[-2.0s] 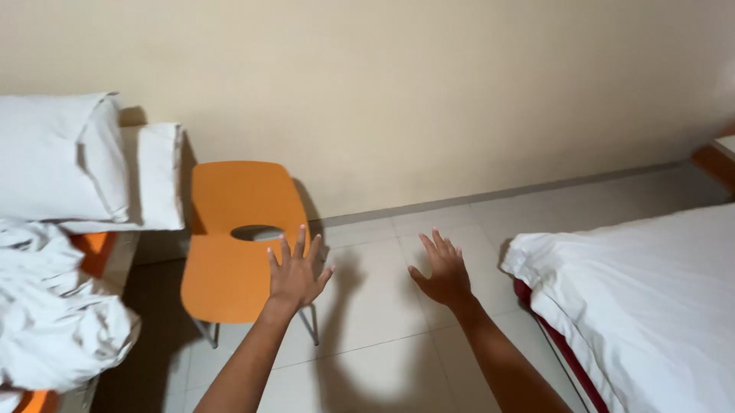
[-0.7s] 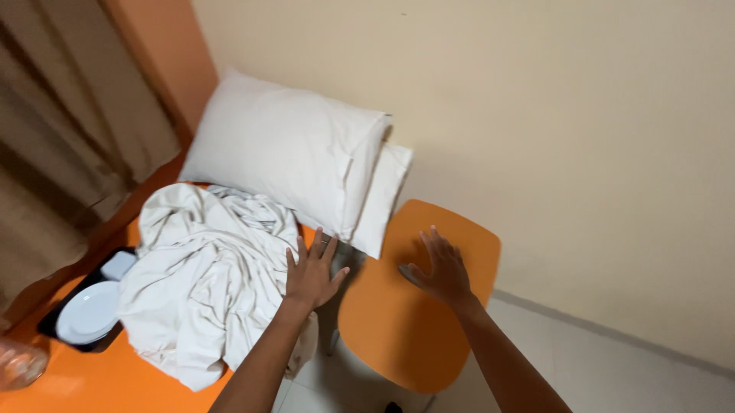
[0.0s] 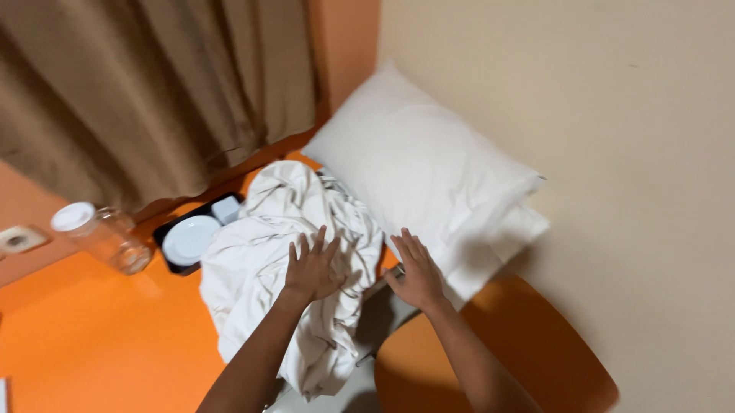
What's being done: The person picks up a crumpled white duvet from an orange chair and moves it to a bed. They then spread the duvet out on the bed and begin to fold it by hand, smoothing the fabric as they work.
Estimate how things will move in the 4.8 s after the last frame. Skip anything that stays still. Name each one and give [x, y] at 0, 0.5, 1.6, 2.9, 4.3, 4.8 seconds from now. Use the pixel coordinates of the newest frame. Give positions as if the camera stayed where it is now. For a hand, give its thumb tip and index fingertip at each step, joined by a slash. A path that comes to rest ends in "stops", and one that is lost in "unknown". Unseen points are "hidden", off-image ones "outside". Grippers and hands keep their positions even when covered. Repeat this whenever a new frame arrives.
crumpled white duvet: [289, 273] [289, 273] [291, 268] [283, 273] [281, 279] [286, 289]
left hand: [344, 279]/[335, 237] [267, 244]/[272, 209] [276, 208]/[281, 205] [277, 259]/[277, 233] [275, 266]/[272, 224] [275, 268]/[287, 229]
right hand: [385, 271]/[394, 235] [289, 256]/[311, 217] [290, 257]/[307, 216] [279, 245]/[282, 223] [291, 225]/[288, 219] [288, 261]/[287, 249]

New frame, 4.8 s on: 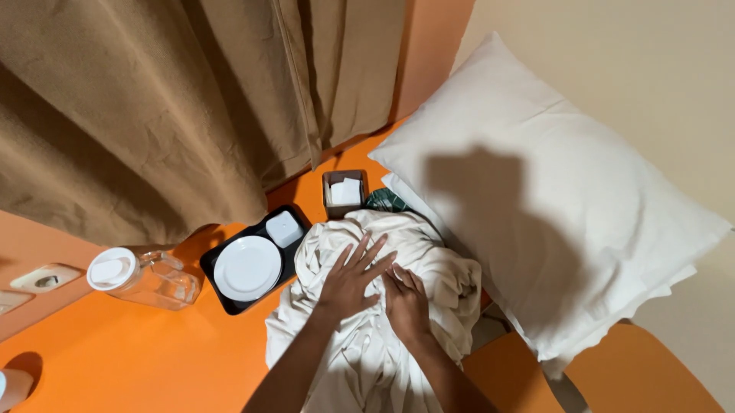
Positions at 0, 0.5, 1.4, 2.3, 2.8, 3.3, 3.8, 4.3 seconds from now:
left hand: [377, 298]/[394, 253] [374, 327]/[381, 257] [378, 304]/[385, 256] [373, 302]/[385, 260] [374, 295]/[388, 261] [373, 289]/[379, 249] [366, 317]/[381, 272] [360, 292]/[380, 271]
right hand: [389, 287]/[386, 272] [380, 319]/[388, 264] [392, 308]/[392, 256] [389, 307]/[394, 254] [407, 299]/[398, 258] [389, 305]/[384, 263] [376, 330]/[383, 269] [384, 354]/[371, 298]

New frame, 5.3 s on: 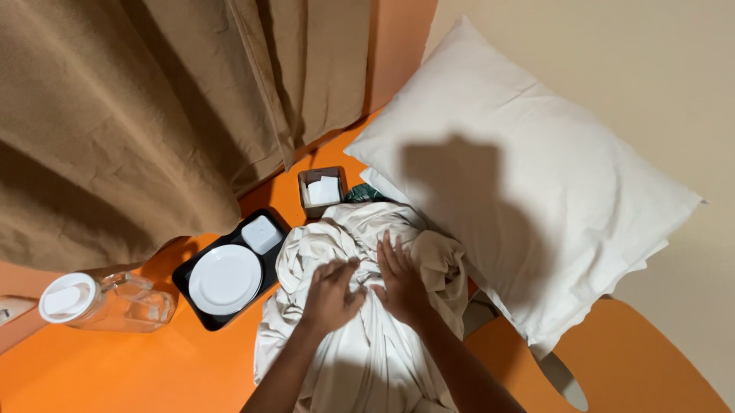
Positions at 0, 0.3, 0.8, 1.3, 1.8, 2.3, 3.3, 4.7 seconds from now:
crumpled white duvet: [364, 305] [362, 307] [372, 309] [369, 314] stops
left hand: [362, 291]/[356, 262] [371, 250]/[364, 220] [365, 274]/[376, 266] [369, 315]/[373, 265] [367, 321]/[374, 266] [361, 316]/[366, 255] [383, 311]/[370, 257] [374, 316]/[375, 263]
right hand: [370, 288]/[379, 243] [367, 300]/[378, 261] [378, 289]/[391, 239] [379, 290]/[381, 253] [383, 319]/[380, 254] [385, 315]/[380, 256] [391, 302]/[377, 263] [385, 316]/[385, 260]

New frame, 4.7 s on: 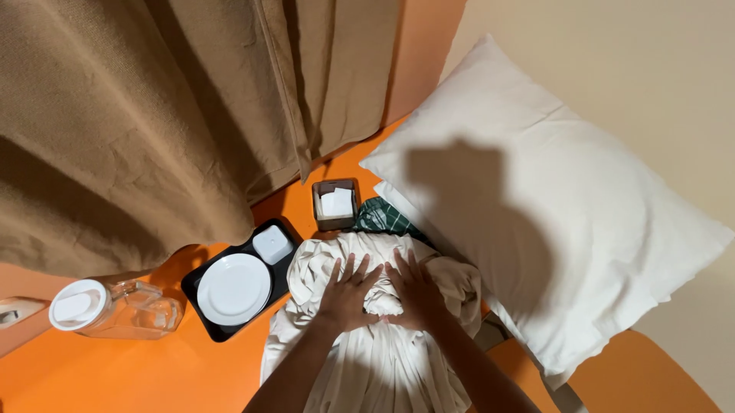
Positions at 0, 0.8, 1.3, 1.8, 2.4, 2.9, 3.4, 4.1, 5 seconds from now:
crumpled white duvet: [374, 321] [372, 319] [374, 315] [416, 317] [536, 344] [653, 377] outside outside outside
left hand: [375, 320]/[378, 266] [369, 305]/[382, 266] [367, 299]/[381, 271] [407, 297]/[421, 269] [535, 323]/[562, 293] [656, 350]/[700, 327] outside outside outside
right hand: [387, 320]/[388, 263] [397, 304]/[387, 265] [401, 303]/[388, 272] [441, 300]/[434, 271] [558, 339]/[557, 306] [714, 377]/[728, 342] outside outside outside

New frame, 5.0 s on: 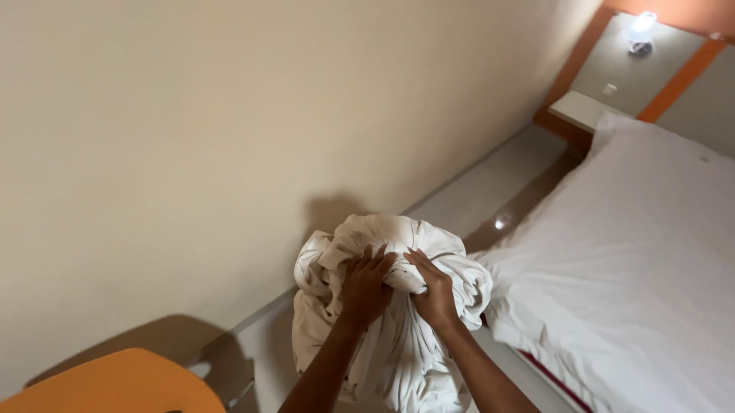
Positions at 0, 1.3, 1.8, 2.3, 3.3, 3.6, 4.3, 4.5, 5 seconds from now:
crumpled white duvet: [390, 305] [456, 151] [502, 123] [542, 114] [638, 131] [653, 140] [653, 166] stops
left hand: [385, 284]/[393, 255] [455, 141]/[464, 126] [502, 116]/[514, 103] [543, 107]/[554, 98] [636, 129]/[649, 121] [649, 141]/[664, 134] [637, 168]/[643, 162] stops
right hand: [420, 291]/[404, 253] [475, 145]/[472, 123] [519, 121]/[519, 103] [557, 115]/[560, 100] [651, 133]/[656, 121] [664, 143]/[671, 132] [644, 167]/[666, 164] [646, 166]/[664, 160] [648, 173]/[649, 171]

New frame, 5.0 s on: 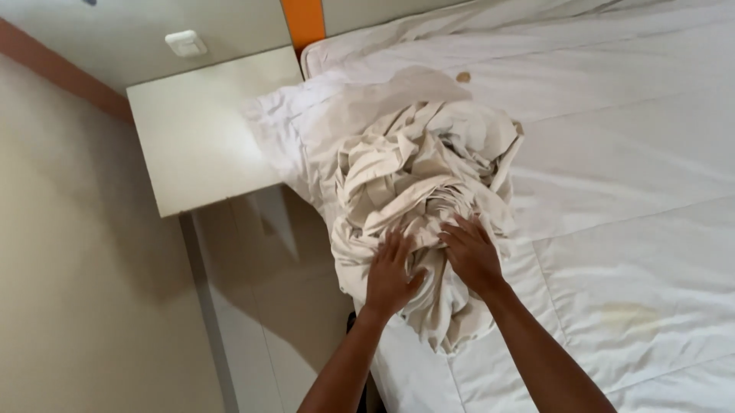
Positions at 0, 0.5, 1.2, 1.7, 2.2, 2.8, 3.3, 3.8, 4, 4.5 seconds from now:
crumpled white duvet: [425, 212] [415, 241] [422, 249] [429, 273] [425, 270] [424, 271] [436, 285] [430, 297] [422, 298] [425, 307]
left hand: [423, 270]/[410, 236] [433, 346]/[425, 318] [426, 312]/[435, 304] [394, 321]/[403, 305] [411, 350]/[418, 337] [368, 327]/[387, 305] [409, 392]/[428, 371] [392, 359]/[410, 334] [396, 362]/[417, 340] outside/[462, 387]
right hand: [448, 248]/[441, 234] [478, 330]/[471, 315] [459, 344]/[463, 320] [458, 380]/[443, 352] [443, 368]/[430, 335] [470, 380]/[461, 347] outside/[440, 367] outside outside/[484, 411] outside/[474, 393]

